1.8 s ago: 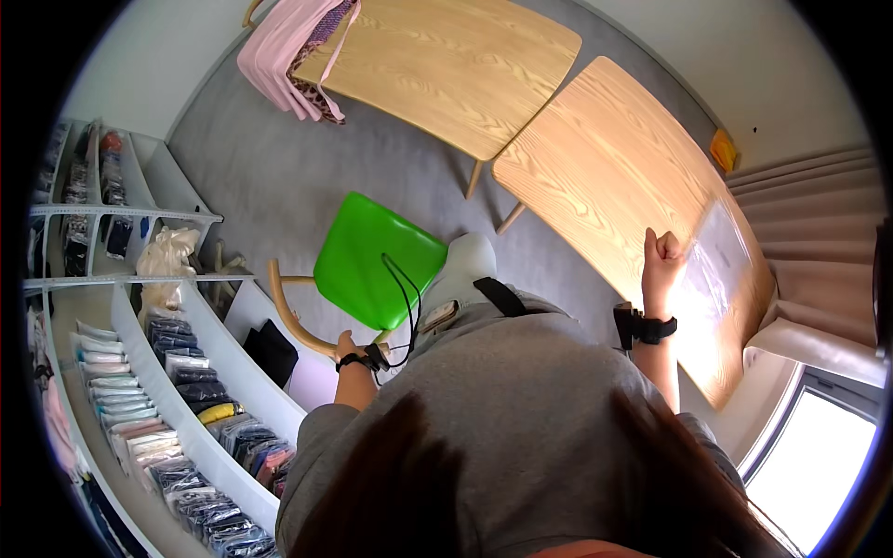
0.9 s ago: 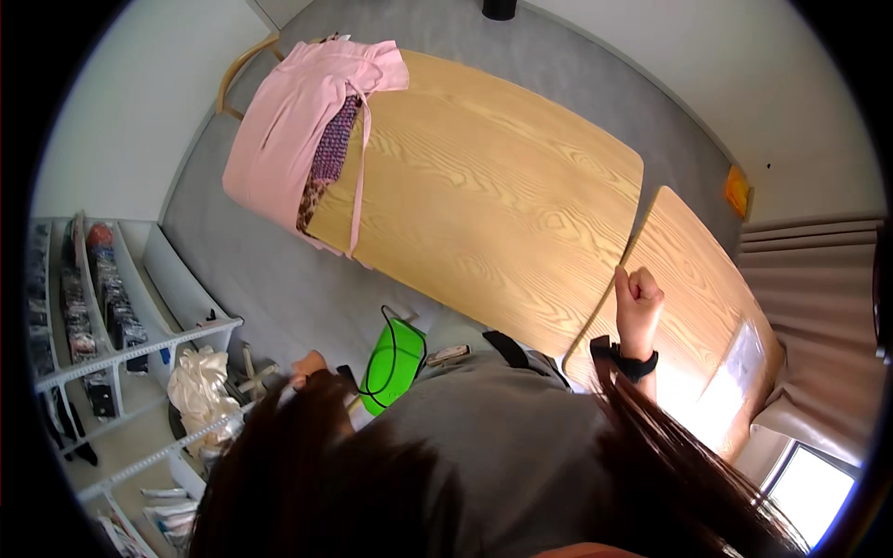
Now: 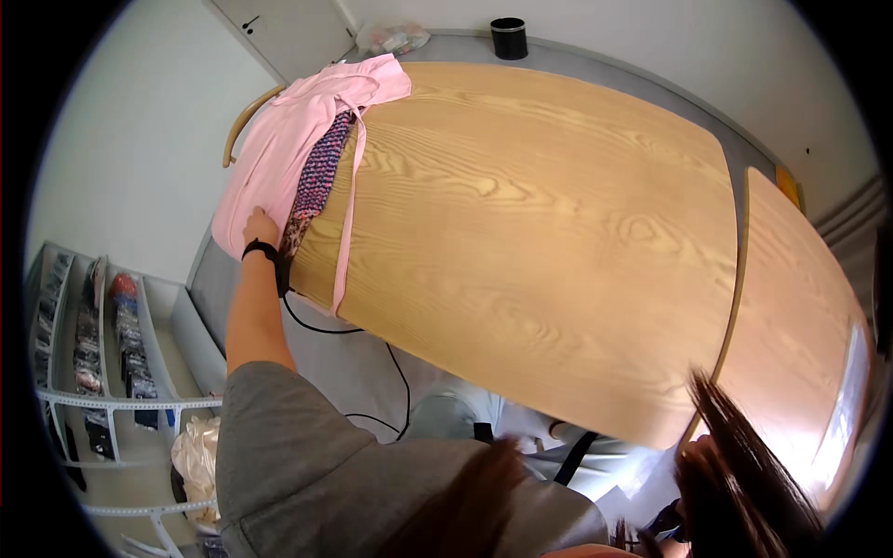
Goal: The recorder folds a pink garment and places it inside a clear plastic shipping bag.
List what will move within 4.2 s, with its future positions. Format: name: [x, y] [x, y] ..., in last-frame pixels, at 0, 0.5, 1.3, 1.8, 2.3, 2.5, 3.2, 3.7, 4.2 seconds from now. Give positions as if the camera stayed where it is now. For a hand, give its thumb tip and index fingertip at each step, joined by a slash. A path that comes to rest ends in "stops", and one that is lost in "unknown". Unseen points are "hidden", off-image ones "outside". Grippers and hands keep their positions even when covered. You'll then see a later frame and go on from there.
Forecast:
pink dress with tie belt: [290, 142] [285, 152] [480, 269] [542, 296] [607, 329] [605, 331] [537, 339] [552, 346] [677, 464]
left hand: [271, 216]/[263, 211] [212, 133]/[225, 123] [404, 214]/[414, 198] [353, 269]/[358, 233] [376, 250]/[353, 241] [382, 229]/[385, 226] [403, 398]/[425, 388] [387, 388]/[411, 372] [683, 478]/[703, 453]
right hand: [721, 416]/[722, 431] [627, 509]/[628, 529] [610, 400]/[602, 373] [864, 359]/[850, 325] [850, 438]/[844, 412] [829, 455]/[827, 433] [502, 233]/[497, 196] [562, 263]/[573, 251] unknown

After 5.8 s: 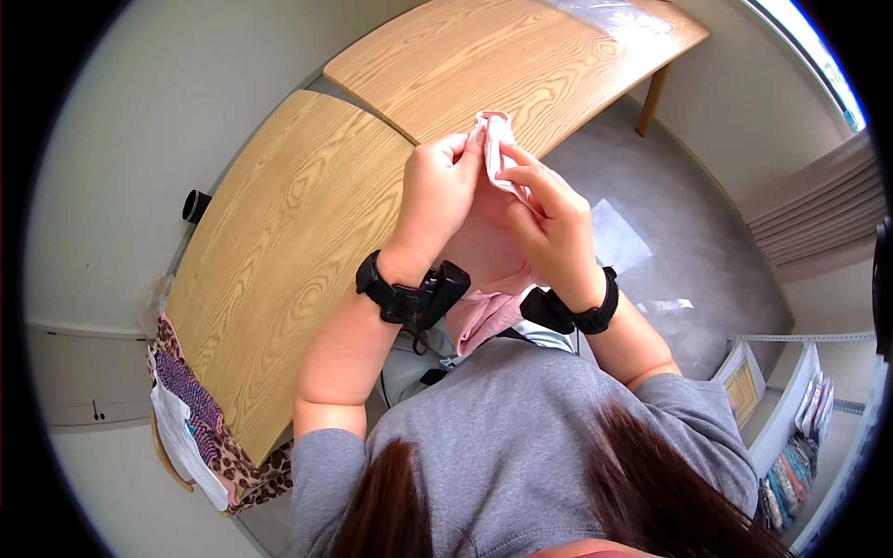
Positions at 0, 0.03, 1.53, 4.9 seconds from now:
pink dress with tie belt: [488, 244] [488, 245] [502, 248] [624, 107]
left hand: [483, 136]/[486, 157] [482, 136]/[485, 158] [477, 126]/[481, 121] unknown
right hand: [507, 203]/[503, 178] [506, 204]/[503, 179] [550, 187]/[547, 168] [668, 271]/[660, 255]

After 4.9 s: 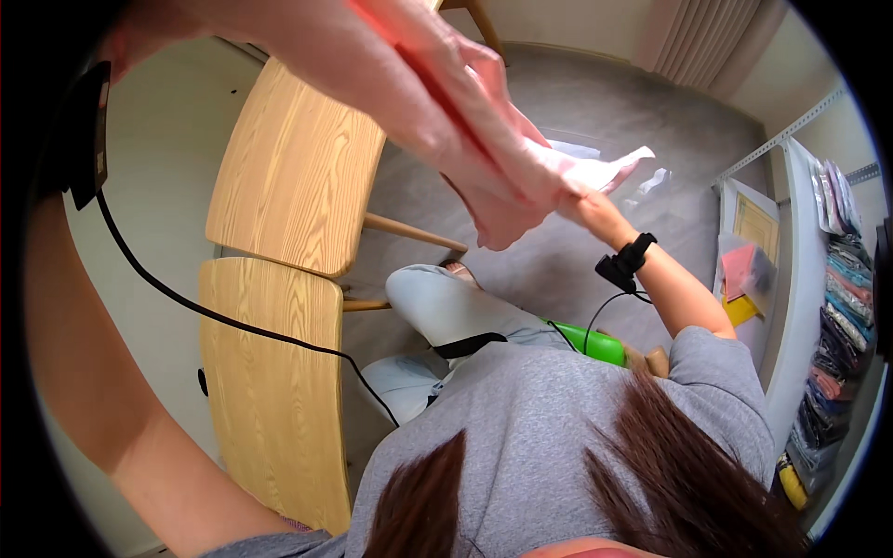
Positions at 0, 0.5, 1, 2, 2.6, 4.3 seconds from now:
pink dress with tie belt: [412, 91] [341, 117] [312, 236] [318, 330] [321, 291] [315, 302]
right hand: [566, 194]/[550, 184] [527, 229]/[522, 225] [538, 274]/[534, 271] [509, 274]/[490, 257] [551, 226]/[553, 224] [234, 180]/[235, 160]

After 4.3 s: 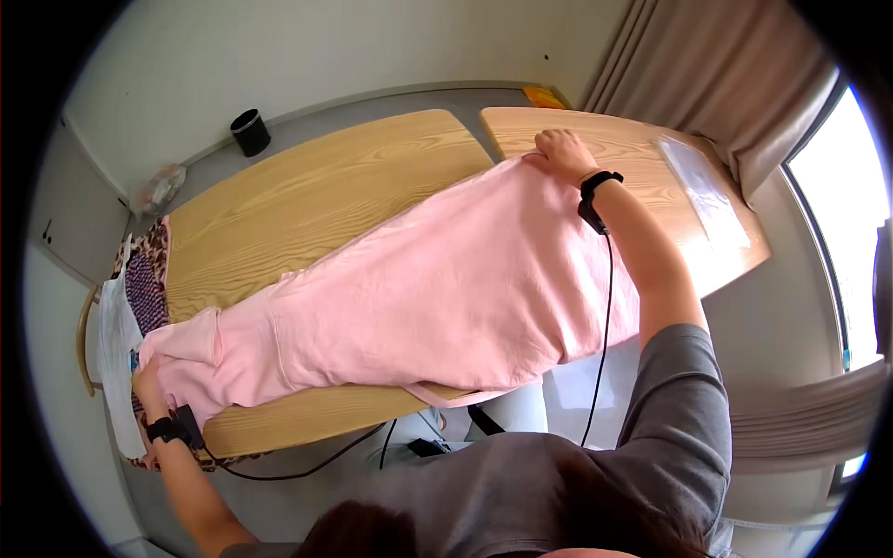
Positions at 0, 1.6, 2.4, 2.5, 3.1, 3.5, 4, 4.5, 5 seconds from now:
pink dress with tie belt: [426, 293] [404, 296] [436, 286] [437, 288] [379, 281] [361, 288] [357, 286] [347, 285] [355, 284]
left hand: [151, 355]/[151, 359] [290, 349]/[285, 306] [278, 323]/[284, 280] [277, 323]/[283, 280] [340, 384]/[344, 370] [315, 371]/[317, 356] [249, 262]/[252, 253] [250, 236]/[252, 235] [237, 226]/[240, 227]
right hand: [526, 156]/[541, 147] [571, 130]/[579, 134] [642, 316]/[647, 319] [635, 327]/[638, 333] [636, 333]/[625, 321] [643, 317]/[635, 308] [454, 332]/[452, 306] [437, 337]/[441, 304] [437, 338]/[440, 305]

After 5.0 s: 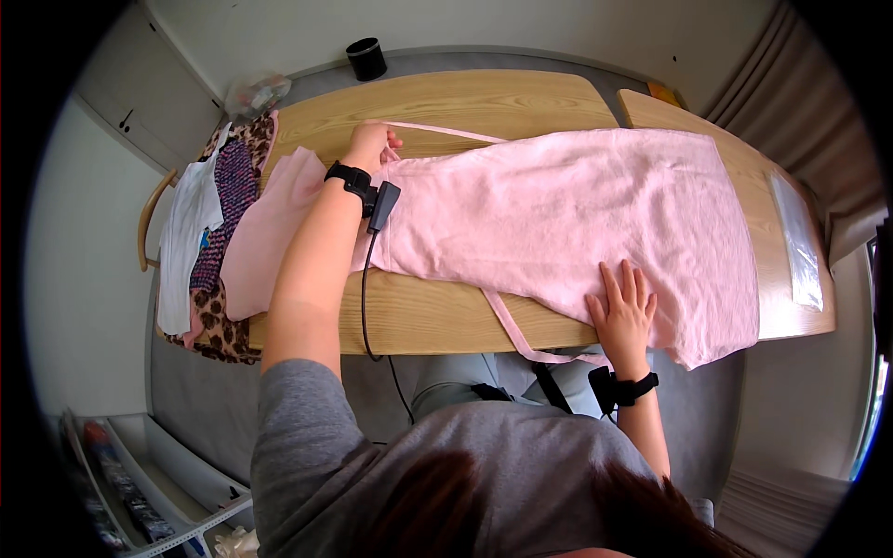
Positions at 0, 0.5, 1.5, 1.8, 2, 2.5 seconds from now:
left hand: [389, 125]/[392, 127] [324, 109]/[329, 112] [390, 140]/[397, 141] [413, 158]/[409, 164] [408, 173]/[401, 178] [399, 172]/[395, 175]

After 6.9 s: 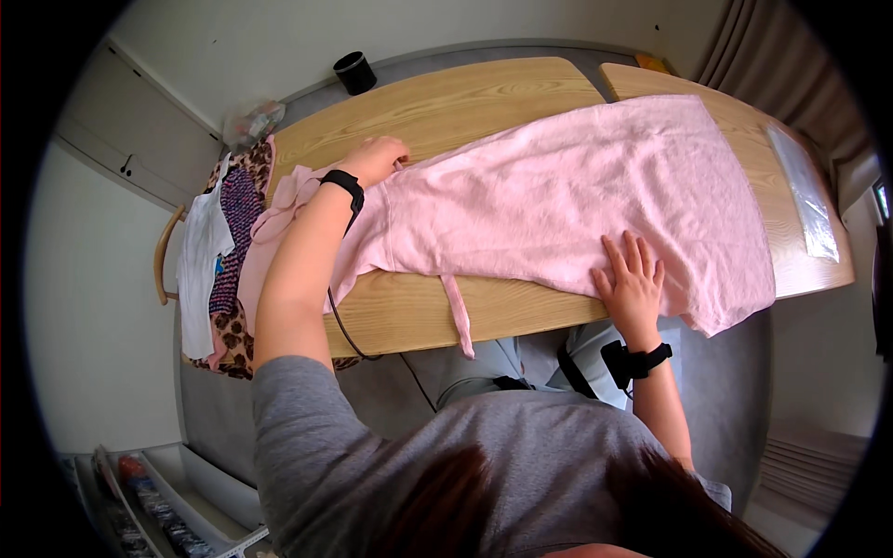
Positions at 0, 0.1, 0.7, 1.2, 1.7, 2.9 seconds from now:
left hand: [393, 165]/[403, 158] [393, 164]/[398, 159] [362, 154]/[369, 140] [378, 172]/[384, 171] [372, 171]/[369, 167] [377, 147]/[370, 128]

